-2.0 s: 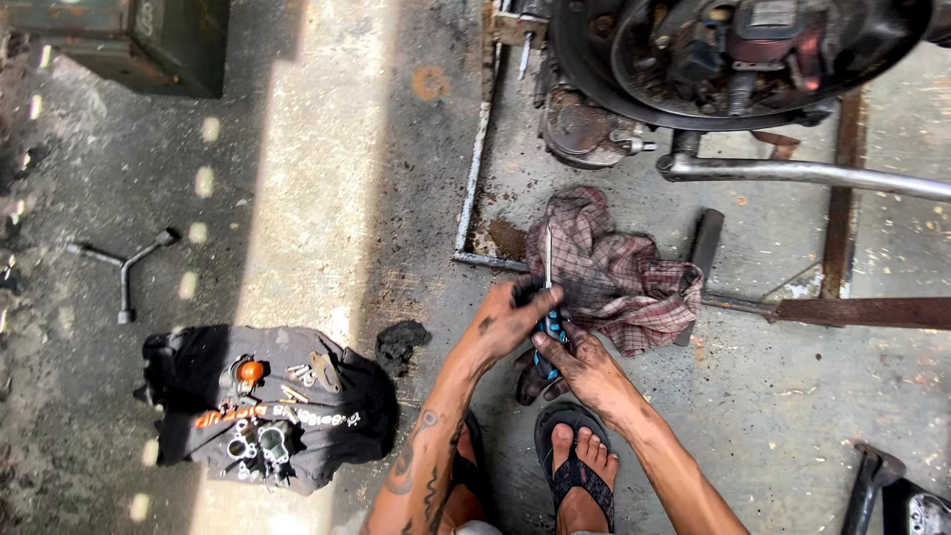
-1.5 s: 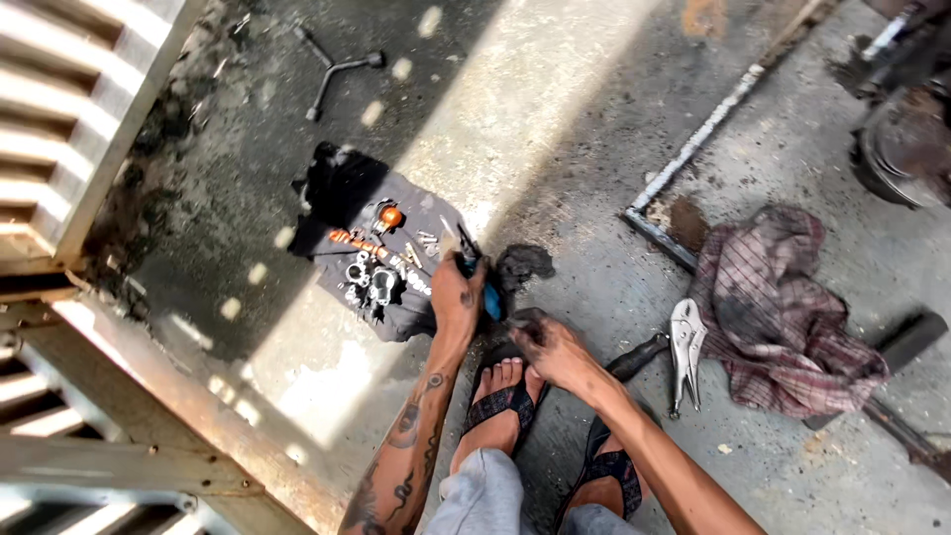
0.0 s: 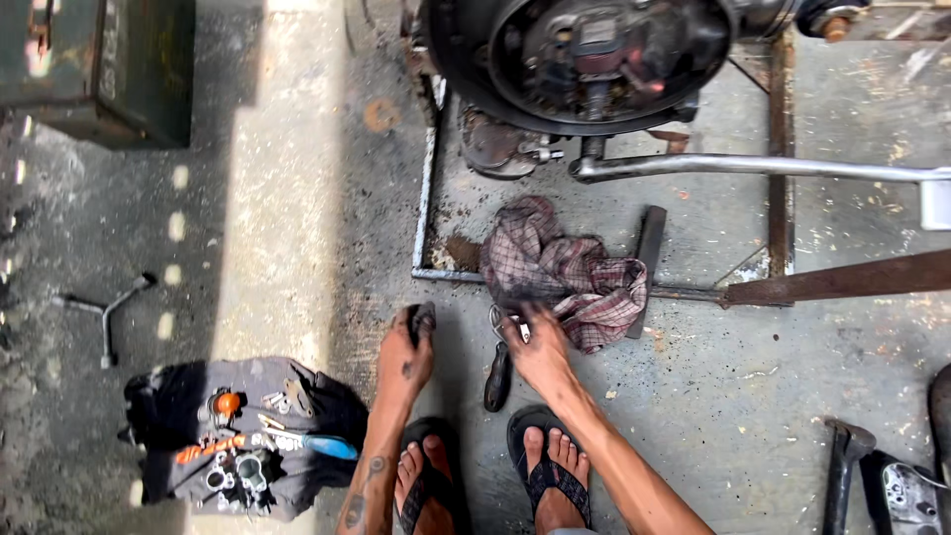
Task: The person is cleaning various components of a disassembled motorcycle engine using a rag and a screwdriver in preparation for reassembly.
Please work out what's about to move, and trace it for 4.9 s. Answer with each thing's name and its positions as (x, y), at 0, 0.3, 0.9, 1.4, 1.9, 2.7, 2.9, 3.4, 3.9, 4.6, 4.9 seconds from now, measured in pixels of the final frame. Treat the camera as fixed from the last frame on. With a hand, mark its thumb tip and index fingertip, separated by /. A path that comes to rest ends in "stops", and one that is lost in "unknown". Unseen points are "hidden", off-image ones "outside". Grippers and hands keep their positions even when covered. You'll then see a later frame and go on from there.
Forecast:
red plaid rag: (559, 276) (559, 276) (559, 276) (559, 276) (546, 263) (541, 305) (552, 303) (662, 197) (653, 194) (733, 138) (749, 130)
black-handled screwdriver: (499, 364) (499, 356) (499, 351) (484, 357) (440, 367) (528, 271) (564, 306) stops
silver locking pliers: (520, 327) (515, 334) (547, 346) (549, 334) (566, 346) stops
metal engine piston: (761, 12) (761, 12) (761, 12) (761, 12) (761, 12) (761, 12) (761, 12) (761, 12) outside outside outside
left hand: (428, 323)/(415, 311) (496, 360)/(474, 339) (507, 383)/(487, 359) (477, 387)/(467, 380) (421, 405)/(405, 362) (497, 273)/(490, 273) (554, 262)/(552, 265) (680, 166)/(628, 138) (652, 180)/(624, 165) (710, 134)/outside (756, 98)/outside
right hand: (495, 324)/(503, 308) (532, 350)/(548, 341) (545, 379)/(553, 360) (548, 354)/(564, 349) (558, 291)/(566, 272) (576, 290)/(571, 288) (567, 285)/(569, 266) outside outside (785, 19)/(753, 20) (779, 16)/(757, 10)

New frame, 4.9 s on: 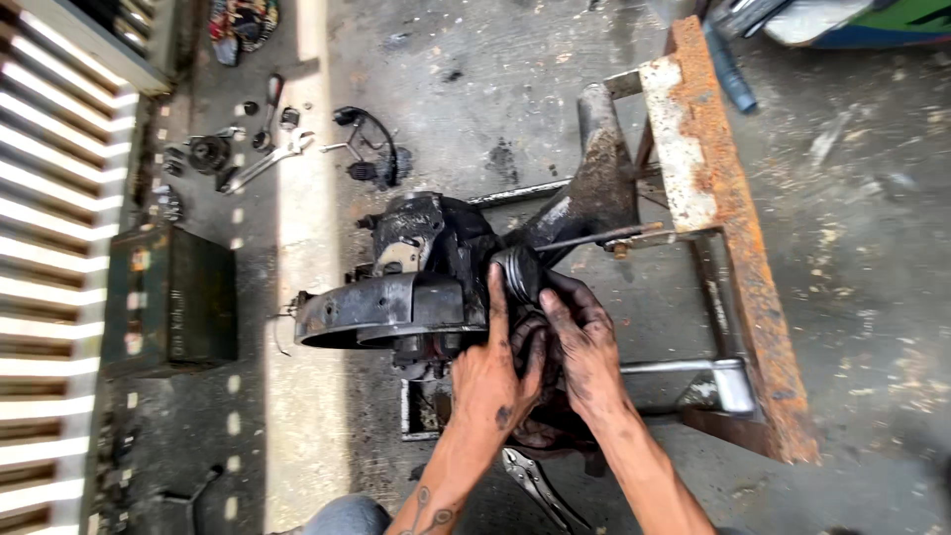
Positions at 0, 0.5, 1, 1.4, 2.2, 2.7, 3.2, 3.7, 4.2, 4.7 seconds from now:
red plaid rag: (538, 374) (548, 371) (549, 369) (545, 378) (616, 342) (602, 301) (523, 288) (519, 297) (515, 342) (520, 384)
metal engine piston: (516, 275) (524, 271) (525, 271) (531, 263) (522, 264) (516, 274) stops
left hand: (541, 347)/(492, 268) (525, 320)/(494, 275) (527, 318)/(496, 272) (521, 336)/(489, 280) (508, 338)/(518, 275) (493, 362)/(510, 319) (507, 388)/(514, 370) (480, 387)/(494, 378) (461, 383)/(476, 377) (453, 380)/(471, 374)
right hand: (540, 291)/(541, 271) (556, 288)/(541, 262) (551, 275)/(538, 266) (543, 365)/(550, 337) (584, 300)/(590, 302) (585, 325)/(595, 305) (540, 352)/(549, 314) (509, 347)/(516, 305) (507, 376)/(524, 354) (517, 401)/(516, 376)

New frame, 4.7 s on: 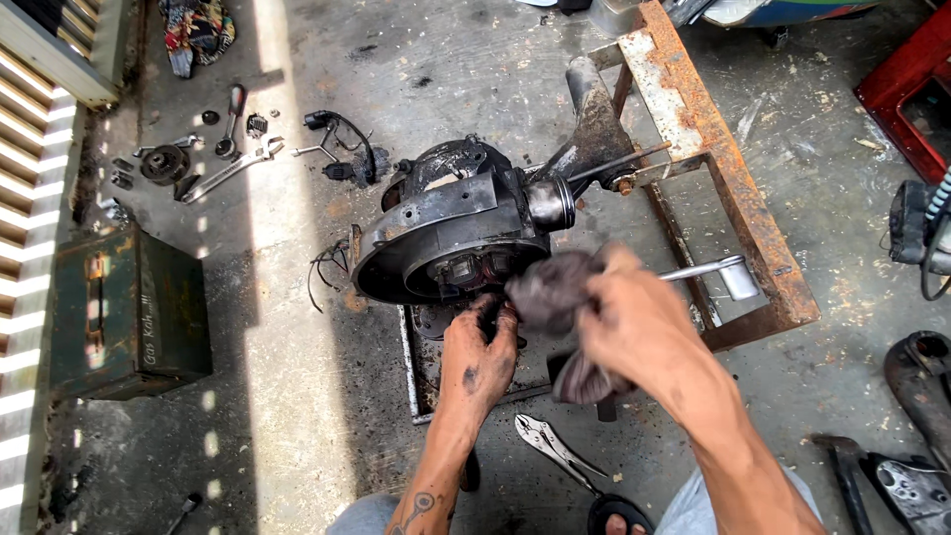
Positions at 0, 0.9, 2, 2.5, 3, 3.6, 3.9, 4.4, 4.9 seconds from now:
red plaid rag: (565, 312) (545, 388) (506, 393) (529, 401) (507, 461) (498, 500) (522, 531) (512, 505) (490, 459)
black-handled screwdriver: (470, 464) (470, 464) (470, 464) (470, 464) (470, 464) (470, 464) (442, 445) (414, 476) (416, 466)
left hand: (511, 306)/(521, 305) (535, 283)/(510, 288) (496, 313)/(521, 331) (525, 397)/(511, 335) (475, 418)/(462, 409) (484, 470)/(474, 471) (474, 460)/(445, 457) (453, 476)/(434, 469) (437, 475)/(419, 473)
right hand: (578, 312)/(567, 297) (500, 381)/(517, 339) (505, 349)/(512, 305) (550, 397)/(533, 369) (505, 460)/(507, 457) (494, 505)/(505, 482) outside/(533, 515) (534, 531)/(530, 503) (523, 463)/(524, 442)

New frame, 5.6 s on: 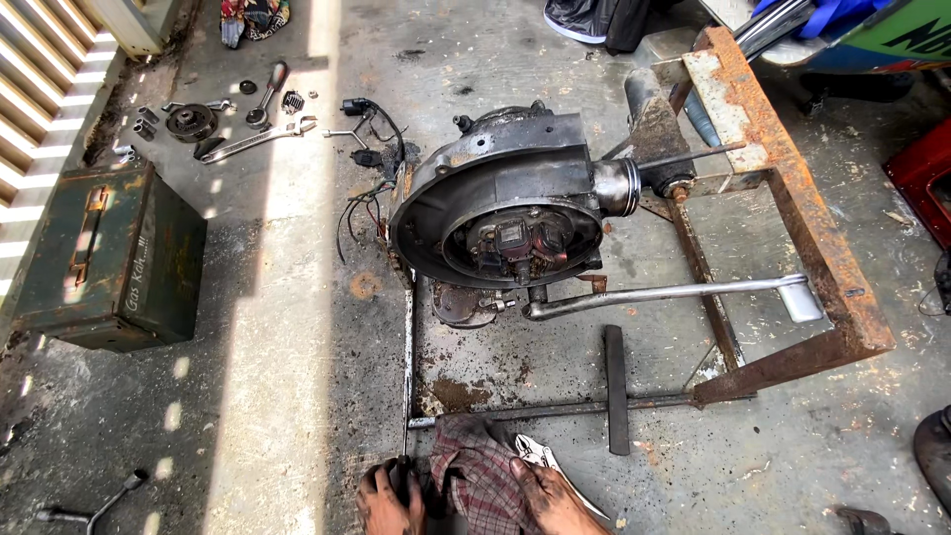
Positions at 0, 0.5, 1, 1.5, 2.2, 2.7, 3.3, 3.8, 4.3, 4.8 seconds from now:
red plaid rag: (478, 476) (471, 457) (478, 450) (482, 428) (476, 427) (504, 433) (527, 441) (471, 455) (522, 421) (540, 423)
left hand: (420, 475)/(396, 461) (445, 464)/(444, 454) (441, 496)/(449, 449) (487, 406)/(494, 367) (499, 423)/(500, 419) (509, 416)/(509, 410) (503, 443)/(505, 415) (450, 395)/(480, 415) (509, 435)/(503, 394) (491, 428)/(488, 409)
right hand: (514, 462)/(510, 470) (509, 471)/(503, 467) (510, 479)/(521, 443) (546, 439)/(570, 403) (548, 408)/(550, 412) (520, 416)/(517, 412) (550, 397)/(542, 397) (499, 454)/(502, 426) (523, 460)/(521, 427) (536, 431)/(549, 416)

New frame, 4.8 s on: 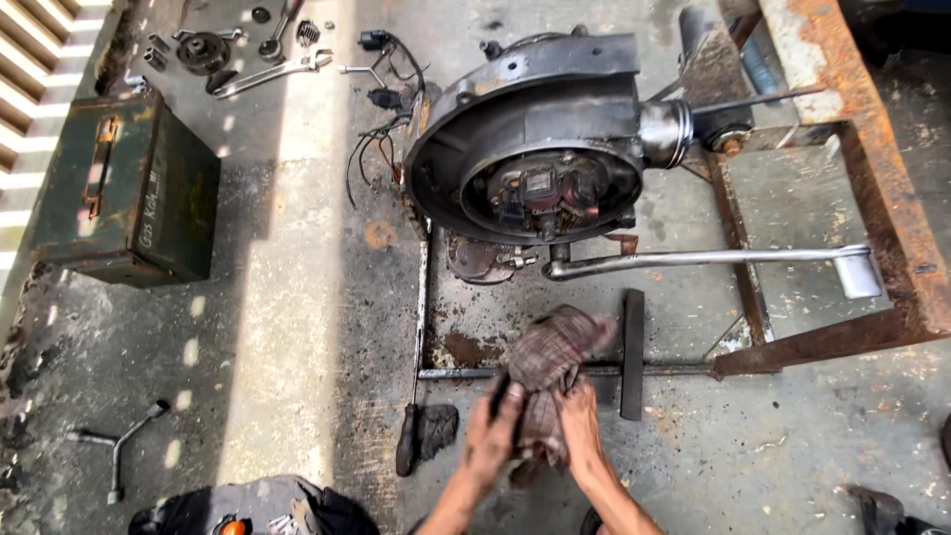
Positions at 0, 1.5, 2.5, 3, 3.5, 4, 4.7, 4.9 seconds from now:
red plaid rag: (550, 379) (513, 427) (484, 459) (503, 446) stops
black-handled screwdriver: (412, 407) (412, 407) (431, 362) (526, 371) (523, 361) (520, 359) (510, 359) (506, 360)
left hand: (500, 381)/(498, 362) (516, 411)/(541, 373) (449, 376)/(455, 377) (526, 345)/(542, 362) (524, 337)/(541, 354) (519, 332)/(535, 347) (514, 333)/(524, 351) (507, 334)/(514, 354)
right hand: (546, 386)/(559, 373) (534, 416)/(523, 417) (471, 423)/(474, 403) (529, 419)/(526, 400) (527, 404)/(523, 384) (528, 401)/(527, 375) (512, 397)/(509, 374) (505, 399)/(505, 377)

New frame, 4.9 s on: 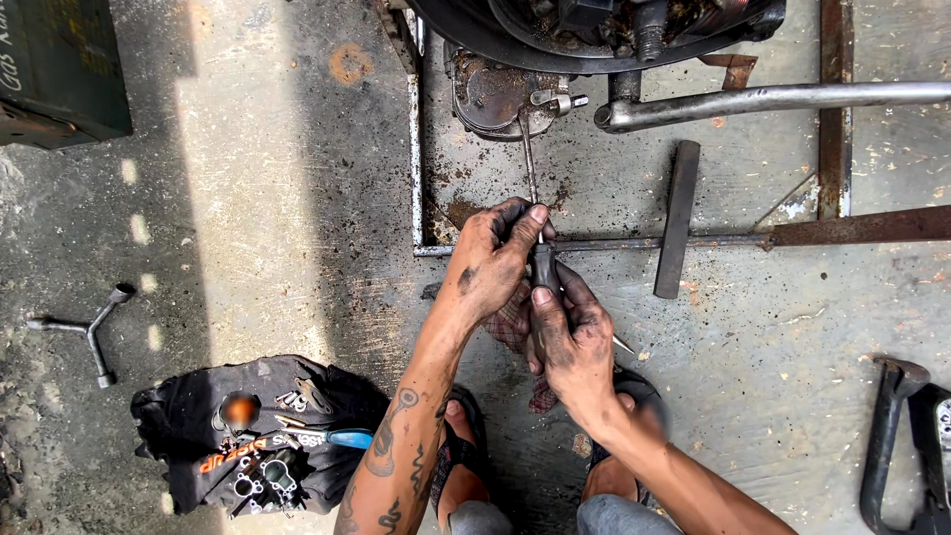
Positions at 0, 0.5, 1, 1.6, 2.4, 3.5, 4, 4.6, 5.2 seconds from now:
black-handled screwdriver: (541, 248) (553, 263) (566, 239) (556, 198) (486, 218) (508, 118) (503, 195) (507, 198) (607, 223)
left hand: (543, 212)/(548, 237) (556, 225)/(560, 248) (558, 195)/(577, 224) (486, 170)/(511, 183) (467, 122)/(443, 79) (459, 110)/(447, 64) (450, 106)/(444, 63) (462, 112)/(449, 73) (518, 143)/(505, 96)
right hand: (536, 295)/(534, 265) (550, 306)/(556, 270) (569, 294)/(585, 247) (611, 236)/(589, 214) (553, 253)/(530, 229) (544, 107)/(547, 136) (548, 228)/(545, 165) (560, 225)/(552, 167) (636, 248)/(627, 198)

